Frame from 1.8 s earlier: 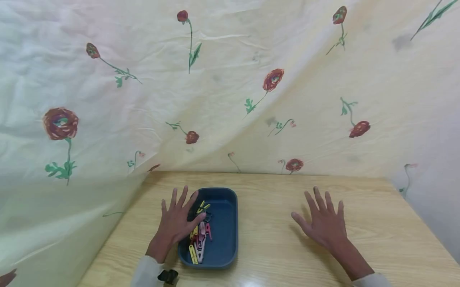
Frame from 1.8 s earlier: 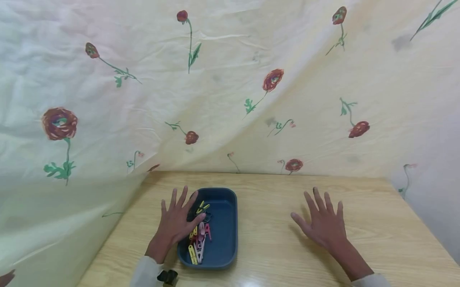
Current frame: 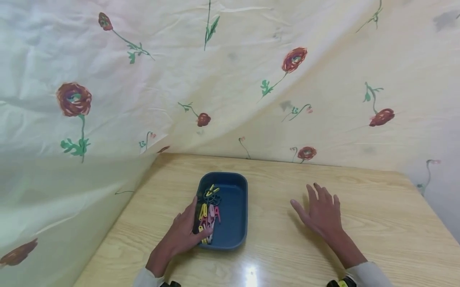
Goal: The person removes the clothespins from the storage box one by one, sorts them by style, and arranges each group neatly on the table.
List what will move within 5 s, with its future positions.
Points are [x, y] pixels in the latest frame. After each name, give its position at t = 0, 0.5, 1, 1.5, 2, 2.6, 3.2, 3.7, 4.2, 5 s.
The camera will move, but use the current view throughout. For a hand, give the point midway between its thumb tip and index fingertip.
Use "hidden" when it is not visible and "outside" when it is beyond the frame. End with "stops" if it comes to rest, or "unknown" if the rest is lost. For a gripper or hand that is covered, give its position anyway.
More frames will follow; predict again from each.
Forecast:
right hand: [308, 193] [300, 194] [290, 193] [273, 187] [262, 188] [246, 188] [233, 192] [228, 197] [224, 203] [224, 204]

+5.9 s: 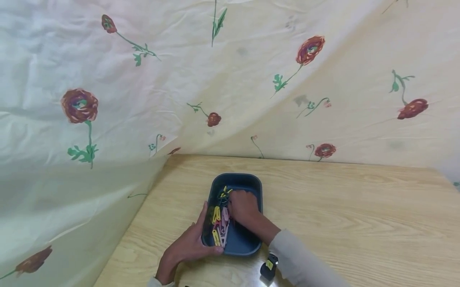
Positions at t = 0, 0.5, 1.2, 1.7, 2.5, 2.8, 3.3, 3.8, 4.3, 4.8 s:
dark green rounded clip: [224, 195] [225, 192] [234, 179] [247, 172] [280, 176] [283, 180] stops
right hand: [238, 204] [238, 198] [247, 186] [259, 182] [293, 185] [295, 187] stops

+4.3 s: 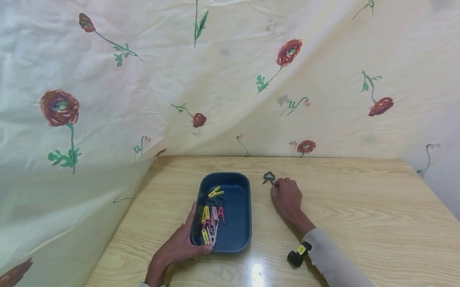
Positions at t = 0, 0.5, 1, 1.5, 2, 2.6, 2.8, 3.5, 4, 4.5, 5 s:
dark green rounded clip: [218, 202] [218, 202] [218, 202] [218, 202] hidden hidden hidden hidden hidden hidden [224, 193]
right hand: [282, 186] [281, 183] [270, 181] [251, 181] [227, 194] [221, 207] [221, 207] [224, 206] [226, 204] [231, 202] [238, 197]

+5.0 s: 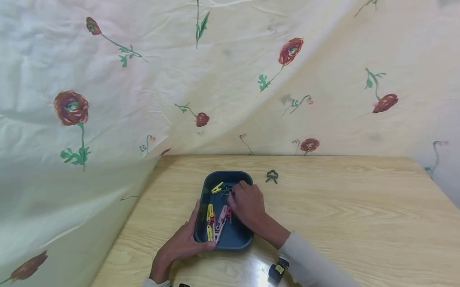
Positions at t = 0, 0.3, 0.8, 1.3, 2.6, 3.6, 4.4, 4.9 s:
dark green rounded clip: [227, 191] [232, 187] [250, 178] [273, 176] [299, 180] stops
right hand: [240, 194] [245, 191] [263, 186] [293, 181] [311, 185] [312, 184] [309, 180] [292, 180]

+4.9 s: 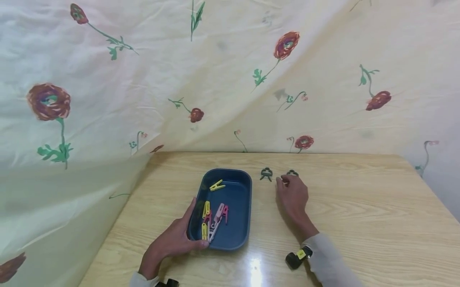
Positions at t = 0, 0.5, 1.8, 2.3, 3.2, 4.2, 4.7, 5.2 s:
yellow clothespin: [216, 186] [216, 186] [216, 186] [216, 186] [216, 186] [214, 180] [217, 171] [225, 166]
right hand: [287, 177] [271, 176] [231, 174] [230, 183] [229, 187] [226, 180] [230, 174] [239, 169]

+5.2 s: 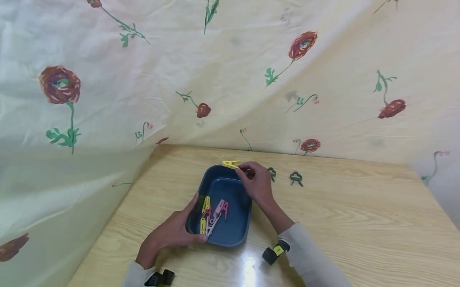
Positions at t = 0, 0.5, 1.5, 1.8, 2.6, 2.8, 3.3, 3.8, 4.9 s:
blue plastic storage box: [221, 205] [207, 201] stops
yellow clothespin: [231, 164] [244, 166] [249, 188] [247, 188] [246, 188] stops
left hand: [209, 213] [196, 211] stops
right hand: [245, 169] [256, 172] [258, 193] [257, 192] [256, 193] [255, 193] [254, 193] [255, 193] [252, 190]

